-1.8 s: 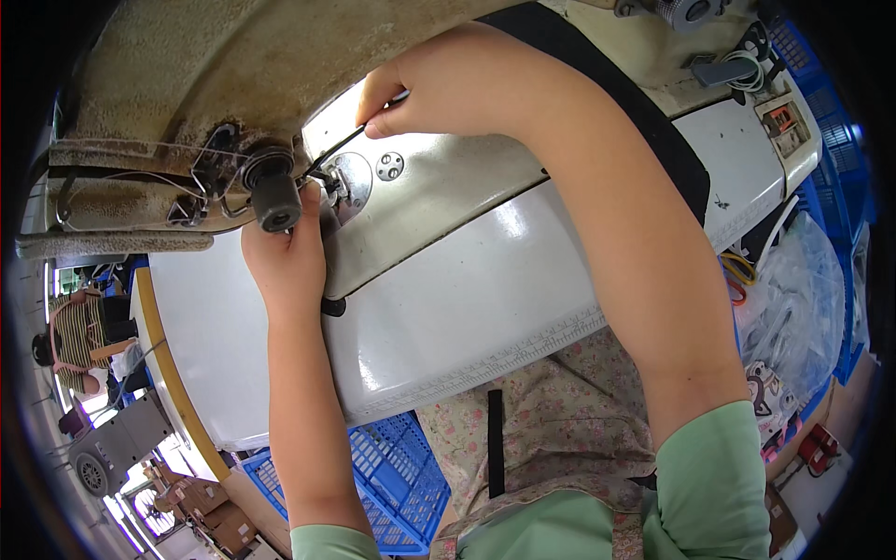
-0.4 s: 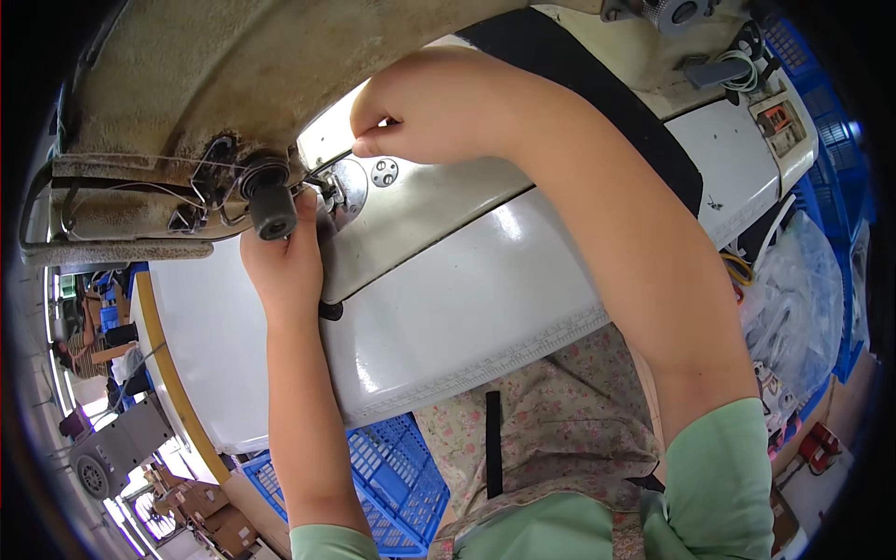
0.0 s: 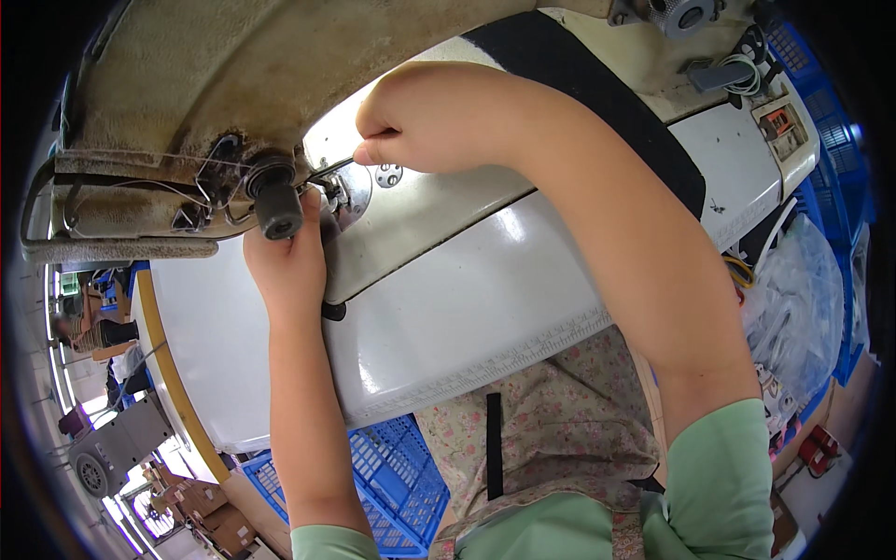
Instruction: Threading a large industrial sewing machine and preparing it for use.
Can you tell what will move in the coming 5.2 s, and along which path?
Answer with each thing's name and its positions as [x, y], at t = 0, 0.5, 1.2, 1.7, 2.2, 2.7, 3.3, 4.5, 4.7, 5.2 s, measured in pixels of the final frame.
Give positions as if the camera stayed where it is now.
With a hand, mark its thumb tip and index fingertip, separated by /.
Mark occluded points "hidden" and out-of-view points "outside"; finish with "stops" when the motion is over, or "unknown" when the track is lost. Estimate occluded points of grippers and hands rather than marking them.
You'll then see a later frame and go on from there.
black-handled screwdriver: [360, 157] [372, 152] [358, 153] [368, 150] [351, 161] [369, 146] [368, 135] [359, 140] [357, 141] [348, 151]
right hand: [371, 157]/[413, 155] [386, 153]/[399, 151] [365, 149]/[397, 145] [377, 157]/[399, 153] [373, 167]/[403, 163] [383, 156]/[374, 147] [392, 134]/[373, 133] unknown

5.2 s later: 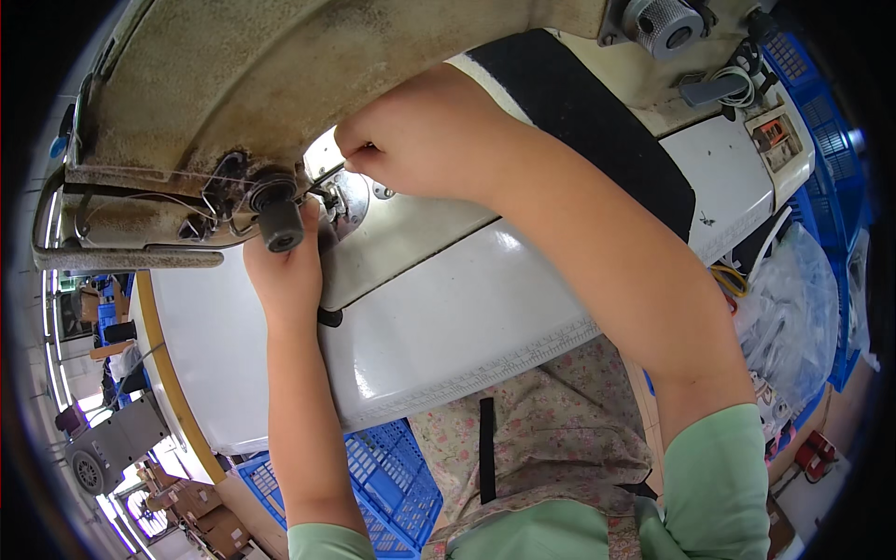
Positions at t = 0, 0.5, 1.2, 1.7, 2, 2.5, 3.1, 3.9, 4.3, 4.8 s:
black-handled screwdriver: [347, 162] [343, 167] [343, 165] [341, 170] [340, 169] [398, 134] [442, 113] hidden hidden [404, 229]
square metal slide plate: hidden hidden hidden hidden hidden [324, 243] [320, 247] [302, 243] [298, 247] [303, 239]
left hand: [311, 199]/[306, 212] [311, 200]/[304, 216] [315, 201]/[311, 219] [314, 202]/[311, 212] [313, 201]/[308, 209] [303, 218]/[298, 223] [293, 227]/[287, 213] [288, 249]/[279, 216] [285, 252]/[284, 227] [330, 240]/[318, 237]
right hand: [373, 152]/[374, 157] [375, 158]/[370, 163] [379, 152]/[371, 159] [377, 157]/[376, 163] [377, 159]/[370, 162] [399, 154]/[400, 152] [437, 109]/[438, 107] [433, 114]/[434, 88] [462, 125]/[472, 107] [383, 258]/[379, 236]

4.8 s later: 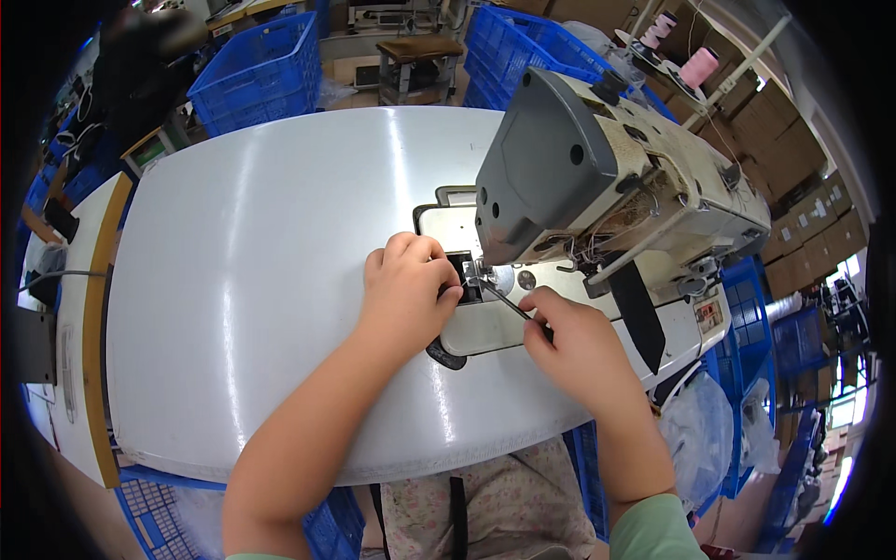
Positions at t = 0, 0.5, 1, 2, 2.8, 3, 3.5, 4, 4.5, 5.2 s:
black-handled screwdriver: [525, 314] [570, 316] stops
orange thread snips: [708, 314] [708, 314] [699, 321] [533, 311] [490, 305] [488, 303] [490, 302] [491, 303] [493, 310] [485, 291]
left hand: [453, 295]/[449, 287] [445, 296]/[443, 278] [431, 297]/[427, 278] [478, 355]/[477, 326] [484, 392]/[464, 386] [483, 392]/[465, 387] [481, 394]/[463, 386] [480, 393]/[463, 387] [479, 389]/[467, 383] [472, 393]/[467, 391]
right hand: [535, 326]/[534, 311] [569, 332]/[574, 326] [703, 329]/[703, 315] [538, 330]/[541, 312] [501, 326]/[510, 317] [497, 322]/[508, 317] [497, 322]/[509, 307] [498, 318]/[509, 313] [500, 320]/[509, 314] [492, 315]/[495, 306]

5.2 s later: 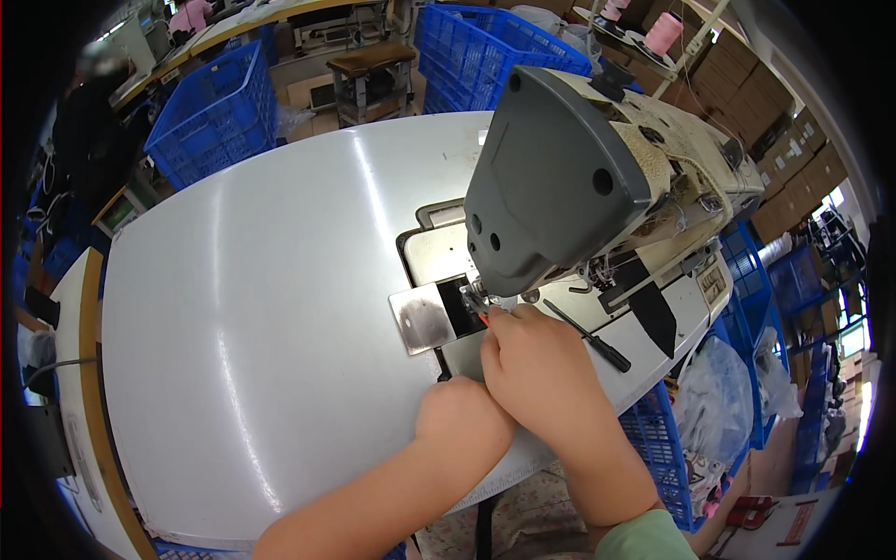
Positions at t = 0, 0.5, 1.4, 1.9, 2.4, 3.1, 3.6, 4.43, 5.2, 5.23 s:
orange thread snips: [484, 315] [488, 330] [481, 314] [483, 315] [499, 319] [499, 331] [503, 344] [517, 333] [498, 334] [497, 333]
left hand: [490, 418]/[484, 417] [490, 419]/[482, 417] [491, 416]/[484, 415] [485, 419]/[483, 418] [502, 413]/[485, 412] [499, 413]/[480, 417] [501, 413]/[478, 417] [511, 405]/[487, 382] [507, 404]/[491, 410] [506, 404]/[491, 410]
right hand: [497, 340]/[498, 327] [502, 350]/[502, 332] [492, 335]/[495, 323] [497, 335]/[496, 323] [507, 335]/[510, 331] [514, 352]/[508, 341] [516, 355]/[523, 360] [520, 344]/[530, 353] stops

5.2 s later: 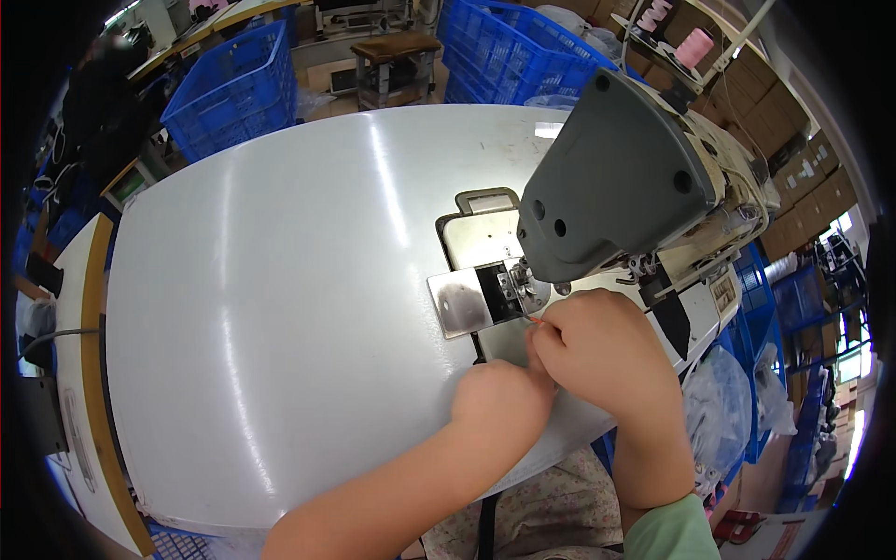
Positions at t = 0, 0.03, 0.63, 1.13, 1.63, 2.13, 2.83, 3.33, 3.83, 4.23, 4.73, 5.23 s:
orange thread snips: [536, 322] [535, 321] [517, 296] [517, 295] [513, 300] [511, 302] [503, 311] [506, 312] [508, 314] [500, 297] [504, 300] [508, 298]
left hand: [533, 394]/[517, 399] [532, 394]/[517, 399] [519, 406]/[516, 405] [518, 407]/[518, 403] [519, 404]/[517, 403] [523, 402]/[518, 404] [530, 392]/[524, 397] stops
right hand: [555, 329]/[566, 339] [555, 328]/[566, 338] [532, 314]/[541, 310] [526, 311]/[537, 318] [525, 316]/[534, 316] [520, 314]/[529, 305] [522, 318]/[525, 312] [521, 316]/[526, 314] [527, 319]/[524, 311] [521, 311]/[522, 302] stops

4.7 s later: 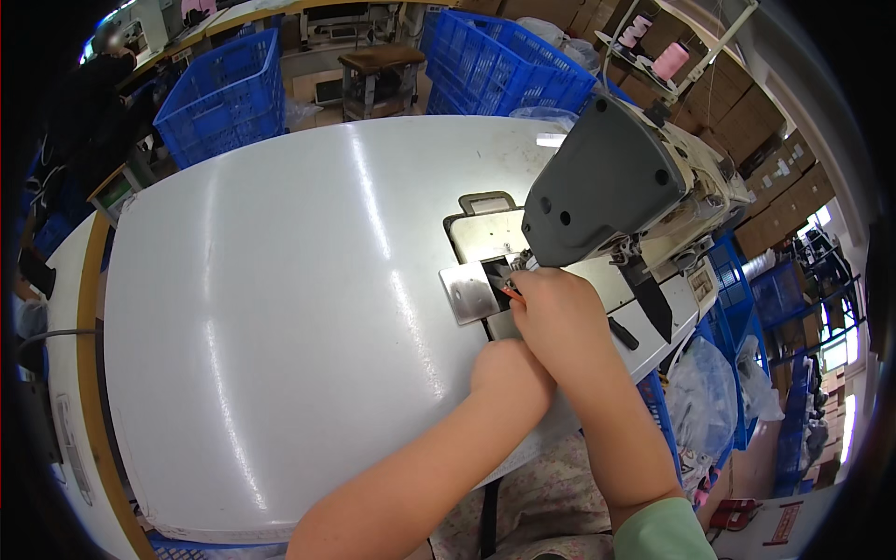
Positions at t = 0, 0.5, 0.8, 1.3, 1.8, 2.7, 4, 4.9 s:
orange thread snips: [508, 290] [512, 288] [520, 303] [563, 308] [554, 306] [558, 303] [554, 315] [561, 308]
left hand: [534, 375]/[530, 379] [536, 374]/[531, 379] [534, 374]/[527, 376] [532, 372]/[527, 321] [543, 377]/[524, 378] [543, 372]/[526, 365] [536, 380]/[528, 327] [545, 382]/[526, 324]
right hand: [528, 299]/[527, 294] [527, 294]/[529, 294] [530, 317]/[532, 305] [563, 309]/[575, 316] [553, 312]/[562, 312] [553, 305]/[564, 305] [556, 315]/[560, 313] [563, 315]/[562, 297]

